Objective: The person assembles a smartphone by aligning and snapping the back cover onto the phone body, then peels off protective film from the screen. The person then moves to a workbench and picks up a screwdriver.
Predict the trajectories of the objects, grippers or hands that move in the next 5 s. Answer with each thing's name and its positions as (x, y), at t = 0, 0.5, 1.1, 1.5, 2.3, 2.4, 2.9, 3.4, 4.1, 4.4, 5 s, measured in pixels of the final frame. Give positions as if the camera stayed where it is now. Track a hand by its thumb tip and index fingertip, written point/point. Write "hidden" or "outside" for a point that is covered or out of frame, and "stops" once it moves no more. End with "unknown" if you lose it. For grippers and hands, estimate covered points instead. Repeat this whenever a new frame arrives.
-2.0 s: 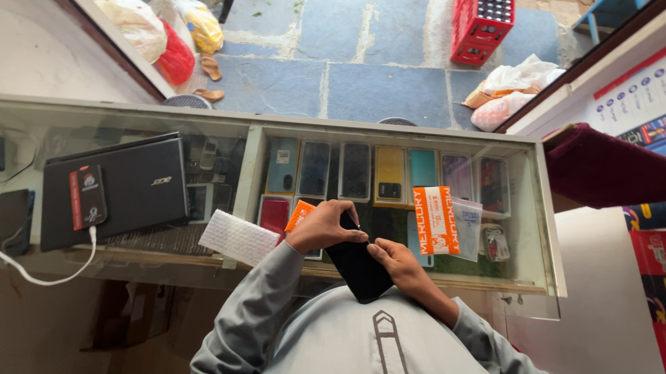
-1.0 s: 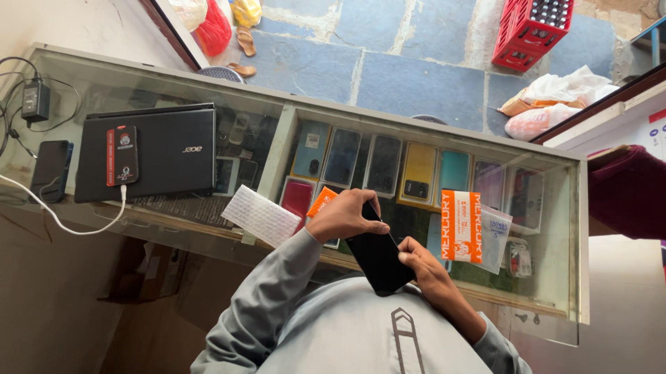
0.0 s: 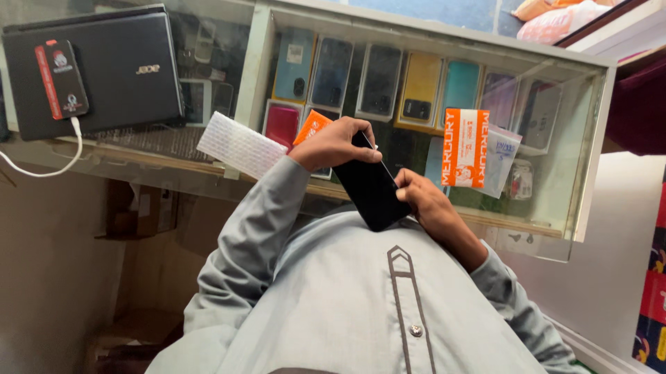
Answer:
black smartphone: (369, 185) (367, 184) (368, 184) (368, 184) (360, 185) (359, 186) (359, 190) (354, 188) (312, 142) (309, 136) (347, 166)
left hand: (382, 160)/(371, 151) (379, 159)/(365, 150) (377, 158)/(363, 146) (377, 157)/(364, 146) (368, 158)/(356, 150) (363, 158)/(353, 150) (362, 166)/(351, 154) (351, 162)/(340, 155) (284, 127)/(284, 130) (276, 125)/(279, 129) (320, 164)/(328, 147)
right hand: (399, 192)/(397, 192) (392, 184)/(395, 190) (394, 183)/(395, 190) (394, 183)/(395, 190) (411, 177)/(409, 173) (415, 174)/(404, 178) (379, 186)/(390, 196) (400, 168)/(402, 168) (402, 163)/(406, 160) (386, 161)/(384, 162) (380, 153)/(387, 125)

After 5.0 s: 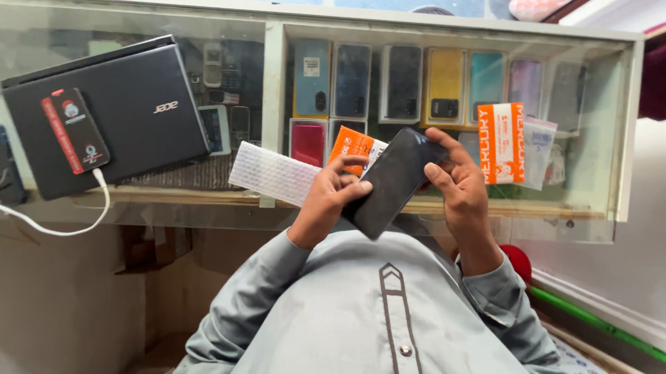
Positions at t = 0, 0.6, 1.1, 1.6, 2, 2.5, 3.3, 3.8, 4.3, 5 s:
black smartphone: (393, 183) (395, 176) (403, 180) (411, 189) (434, 196) (424, 182) (431, 150) (436, 134) (433, 134) (408, 142)
left hand: (367, 185)/(369, 165) (380, 173)/(393, 156) (386, 178)/(404, 159) (390, 191)/(406, 165) (406, 215)/(409, 170) (404, 196)/(407, 181) (384, 173)/(388, 172) (507, 341)/(527, 355) (501, 322)/(509, 335) (375, 179)/(377, 156)
right hand: (429, 166)/(429, 134) (416, 169)/(427, 109) (423, 176)/(412, 104) (434, 199)/(401, 123) (463, 224)/(413, 153) (455, 202)/(405, 152) (465, 136)/(421, 111) (472, 122)/(428, 93) (472, 125)/(420, 95) (434, 123)/(391, 106)

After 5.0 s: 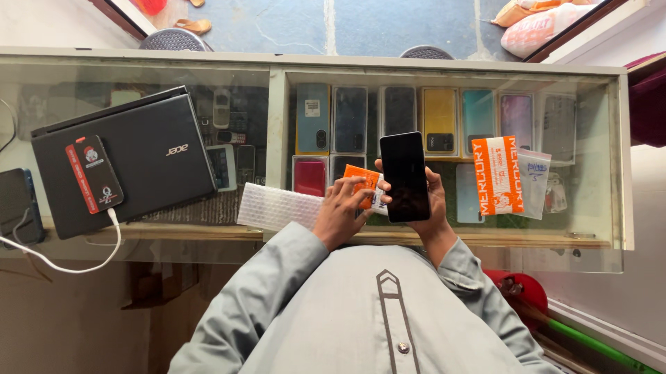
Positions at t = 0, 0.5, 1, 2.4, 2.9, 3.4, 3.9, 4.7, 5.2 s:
right hand: (428, 158)/(387, 143) (420, 155)/(373, 145) (417, 153)/(375, 142) (419, 154)/(375, 141) (419, 153)/(374, 141) (417, 153)/(374, 141) (418, 154)/(375, 141) (419, 155)/(375, 142) (403, 177)/(384, 149)

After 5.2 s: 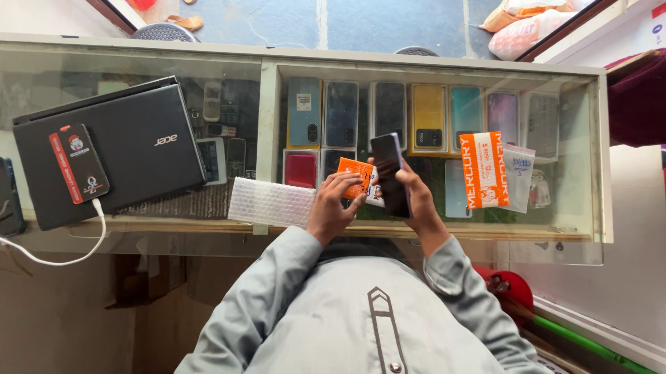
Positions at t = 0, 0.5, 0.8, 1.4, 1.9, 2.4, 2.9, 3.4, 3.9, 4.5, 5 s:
black smartphone: (391, 176) (376, 195) (382, 200) (426, 227) (464, 266) (507, 332) outside outside outside outside outside
left hand: (369, 192)/(364, 174) (365, 184)/(370, 182) (369, 184)/(378, 187) (416, 204)/(423, 205) (436, 213)/(449, 231) (510, 292)/(517, 307) outside outside outside outside outside
right hand: (392, 168)/(374, 141) (378, 201)/(386, 166) (400, 213)/(394, 207) (453, 242)/(447, 240) (472, 294)/(488, 280) (528, 362)/(520, 365) outside outside outside outside outside

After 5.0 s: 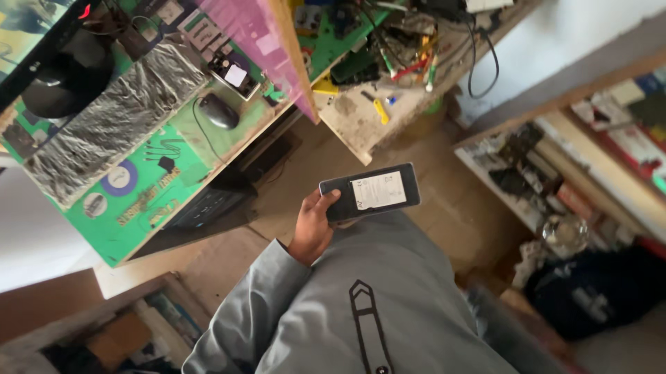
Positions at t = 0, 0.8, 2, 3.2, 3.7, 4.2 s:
black smartphone: (369, 192) (365, 153) (344, 143) (363, 139) stops
green screwdriver with white cap and taped handle: (432, 73) (432, 73) (432, 73) (432, 73) (432, 73) (445, 61)
yellow utility knife: (379, 109) (379, 109) (379, 109) (372, 86) (378, 89) (378, 89)
left hand: (335, 192)/(345, 187) (337, 153)/(341, 149) (322, 156)/(319, 143) (345, 151)/(342, 149) stops
right hand: (435, 249)/(437, 265) (450, 182)/(454, 196) (453, 152)/(454, 148) (386, 98)/(377, 88) (446, 77)/(434, 74) (443, 67)/(442, 57)

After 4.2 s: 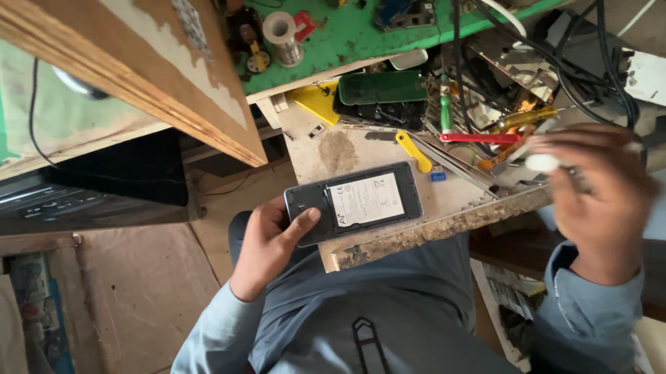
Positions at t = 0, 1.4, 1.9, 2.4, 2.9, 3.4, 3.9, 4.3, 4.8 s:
green screwdriver with white cap and taped handle: (552, 158) (644, 160) (528, 129) (529, 109) (548, 91) (521, 126) (501, 138) (521, 118) (516, 134)
red screwdriver: (481, 138) (481, 138) (481, 138) (481, 138) (481, 138) (481, 138) (468, 146) (481, 104) (477, 113)
translucent yellow screwdriver: (528, 117) (528, 117) hidden hidden hidden hidden (585, 113) (591, 112) (591, 112)
left hand: (316, 213)/(319, 207) (295, 213)/(299, 218) (298, 214)/(302, 218) (298, 214)/(305, 214) stops
right hand: (540, 167)/(547, 149) (645, 156)/(645, 147) (494, 126)/(505, 111) (503, 110)/(515, 105) (517, 91)/(532, 86) (484, 121)/(493, 109) (467, 146)/(485, 125) (481, 118)/(497, 104) (476, 136)/(486, 127)

